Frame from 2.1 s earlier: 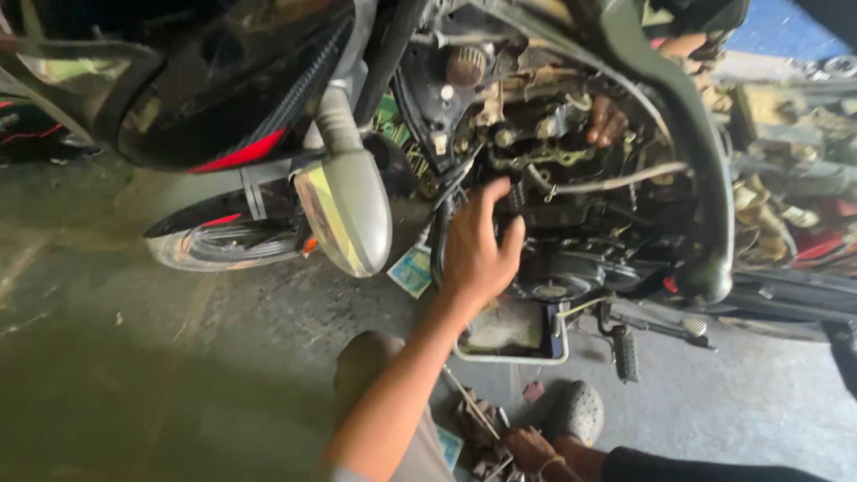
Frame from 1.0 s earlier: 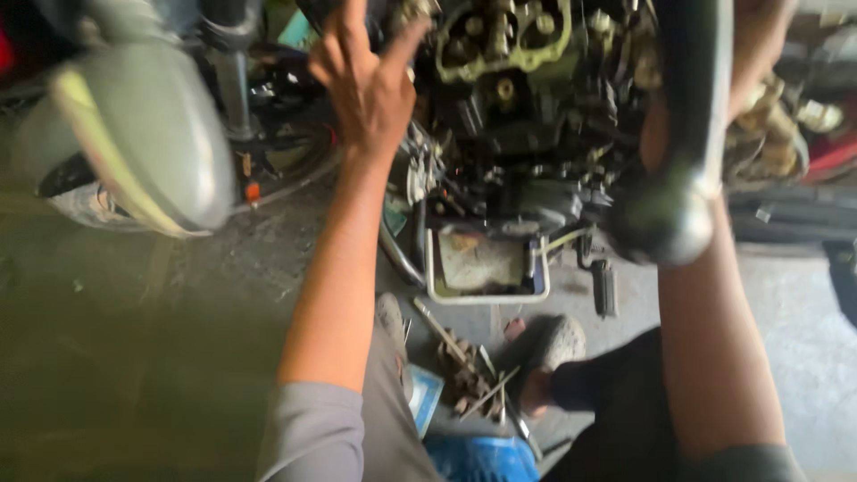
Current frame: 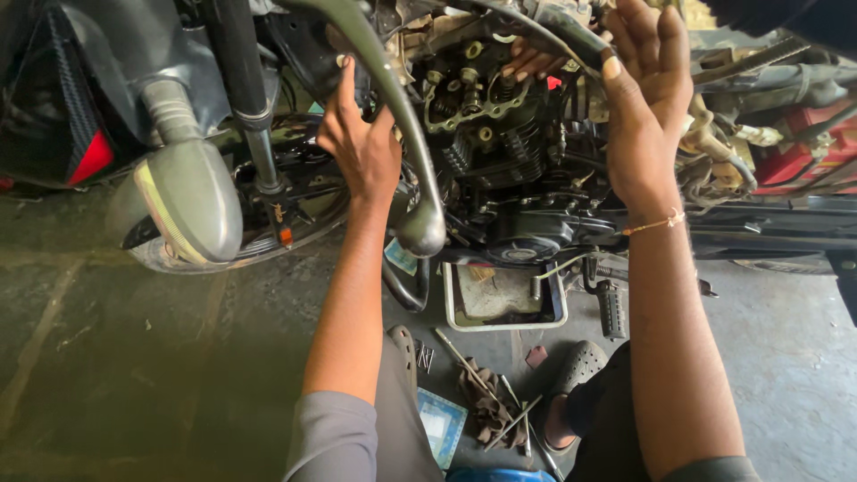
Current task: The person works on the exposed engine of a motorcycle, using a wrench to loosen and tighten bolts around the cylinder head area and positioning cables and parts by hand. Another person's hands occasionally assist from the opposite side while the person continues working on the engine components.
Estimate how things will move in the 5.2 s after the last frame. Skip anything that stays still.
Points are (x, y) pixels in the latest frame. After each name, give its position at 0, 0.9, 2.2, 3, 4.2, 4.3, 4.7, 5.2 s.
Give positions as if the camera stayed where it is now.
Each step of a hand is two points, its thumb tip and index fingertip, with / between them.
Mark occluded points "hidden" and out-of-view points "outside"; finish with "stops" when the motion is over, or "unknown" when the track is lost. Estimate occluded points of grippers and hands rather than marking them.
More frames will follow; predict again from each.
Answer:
right hand: (611, 70)/(664, 9) (612, 78)/(658, 17) (610, 78)/(657, 17) (608, 81)/(649, 23) stops

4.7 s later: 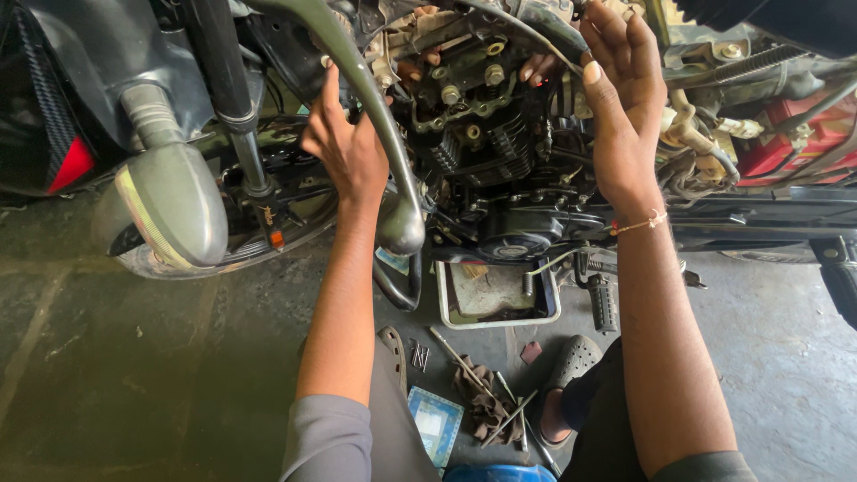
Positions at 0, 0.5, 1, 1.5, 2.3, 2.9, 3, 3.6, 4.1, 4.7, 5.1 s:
grey rubber hose with clip: hidden hidden hidden hidden hidden (536, 52) (521, 61) (576, 27) hidden hidden hidden
black cylinder head cover: (466, 72) (466, 72) (466, 72) (466, 72) (466, 72) (448, 90) (445, 90) (459, 75) (455, 77) (459, 78) (463, 77)
left hand: (388, 109)/(382, 99) (386, 110)/(382, 99) (387, 115)/(386, 105) (386, 113)/(386, 101) (386, 117)/(389, 108) (433, 121)/(419, 99) (434, 118)/(416, 94) (436, 123)/(432, 77) (431, 136)/(433, 85) (449, 120)/(439, 91) (445, 119)/(439, 87)
right hand: (590, 73)/(626, 13) (591, 73)/(627, 16) (591, 76)/(628, 17) (591, 73)/(624, 14) (592, 74)/(628, 16) (492, 115)/(496, 69) (485, 119)/(480, 85) (500, 73)/(506, 40) (578, 55)/(566, 41) (628, 49)/(625, 44) (627, 47)/(628, 40)

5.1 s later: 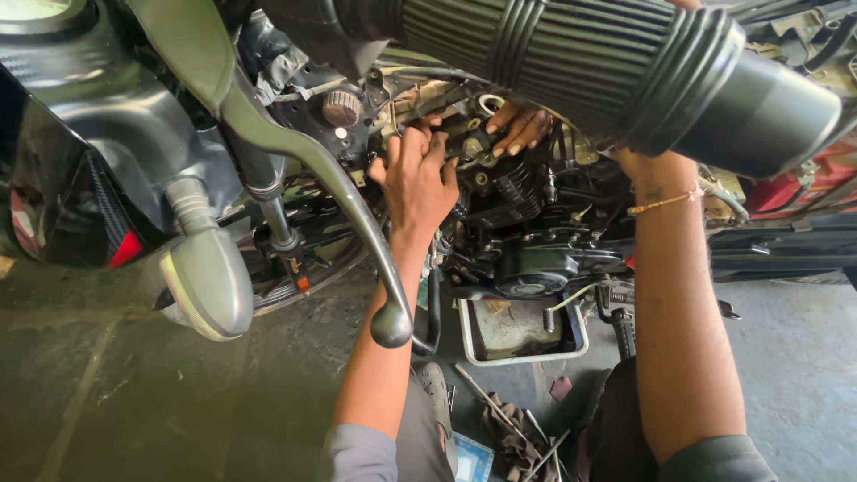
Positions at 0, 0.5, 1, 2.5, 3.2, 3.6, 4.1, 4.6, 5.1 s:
grey rubber hose with clip: hidden hidden hidden hidden hidden hidden (552, 96) (551, 97) (700, 257)
black cylinder head cover: (465, 133) (464, 129) (463, 125) hidden hidden hidden hidden hidden (414, 173)
left hand: (453, 166)/(444, 139) (453, 165)/(444, 138) (444, 163)/(441, 132) (398, 173)/(376, 157) (395, 172)/(379, 161) (399, 172)/(381, 164) (386, 177)/(374, 165) (385, 179)/(376, 165) (394, 172)/(386, 166)
right hand: (624, 82)/(626, 74) (676, 57)/(642, 37) (661, 72)/(643, 66) (671, 68)/(649, 63) (668, 69)/(647, 64) (685, 68)/(664, 57) (692, 54)/(672, 34) (684, 52)/(668, 35) (739, 54)/(697, 31)

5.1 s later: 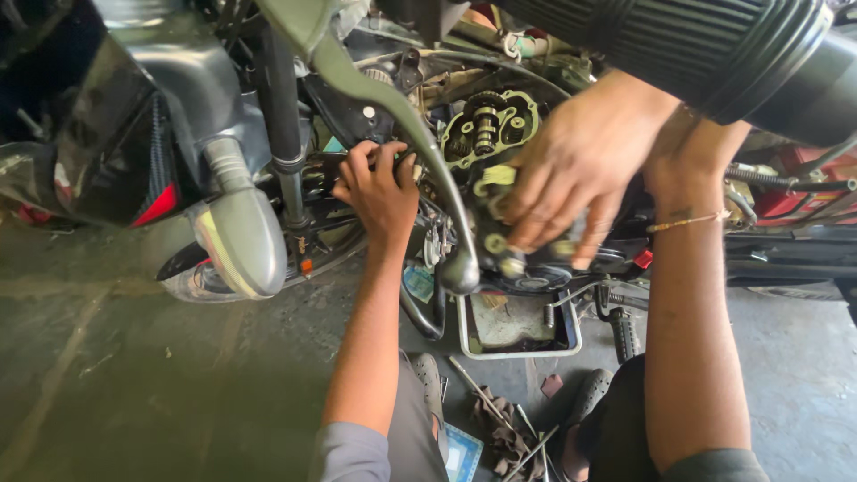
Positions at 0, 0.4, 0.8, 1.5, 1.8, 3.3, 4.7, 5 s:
black cylinder head cover: (520, 221) (520, 221) (520, 221) (520, 221) (520, 221) (485, 151) (486, 137) (491, 129)
left hand: (410, 158)/(403, 151) (407, 179)/(415, 165) (407, 181)/(417, 171) (409, 183)/(419, 172) (412, 182)/(420, 172) (515, 198)/(498, 186) (490, 182)/(445, 141) (480, 184)/(449, 149)
right hand: (753, 68)/(716, 43) (661, 79)/(689, 52) (666, 93)/(716, 50) (670, 76)/(701, 62) (670, 82)/(714, 50) (660, 97)/(651, 91) (498, 169)/(522, 149) (502, 178)/(522, 155)

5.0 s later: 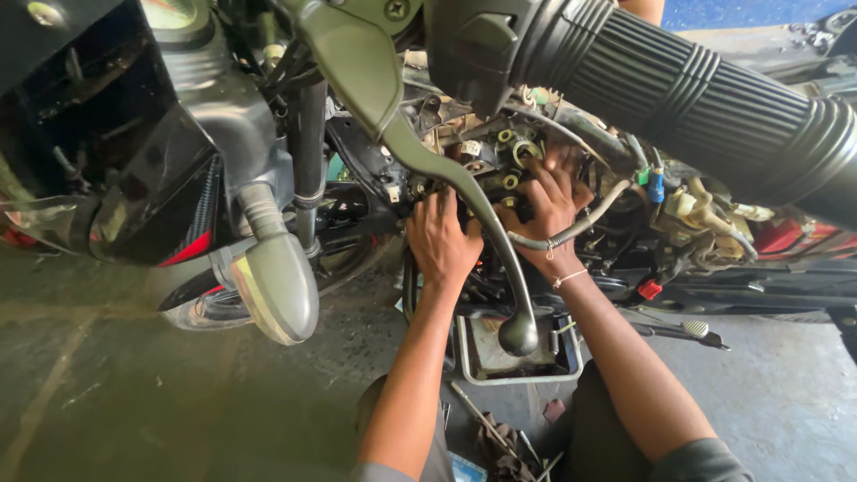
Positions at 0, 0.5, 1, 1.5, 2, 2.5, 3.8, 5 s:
black cylinder head cover: (495, 171) (501, 173) (544, 183) stops
left hand: (480, 218)/(450, 183) (479, 211)/(453, 187) (448, 217)/(430, 202) (462, 215)/(444, 203) (475, 218)/(459, 210) (472, 215)/(463, 217) (473, 216)/(465, 216) (468, 217)/(457, 226)
right hand: (502, 212)/(521, 191) (497, 212)/(519, 202) (539, 209)/(563, 203) (556, 206)/(576, 200) (544, 212)/(561, 207) (536, 216)/(551, 213) (533, 221)/(548, 214) (529, 222)/(543, 215)

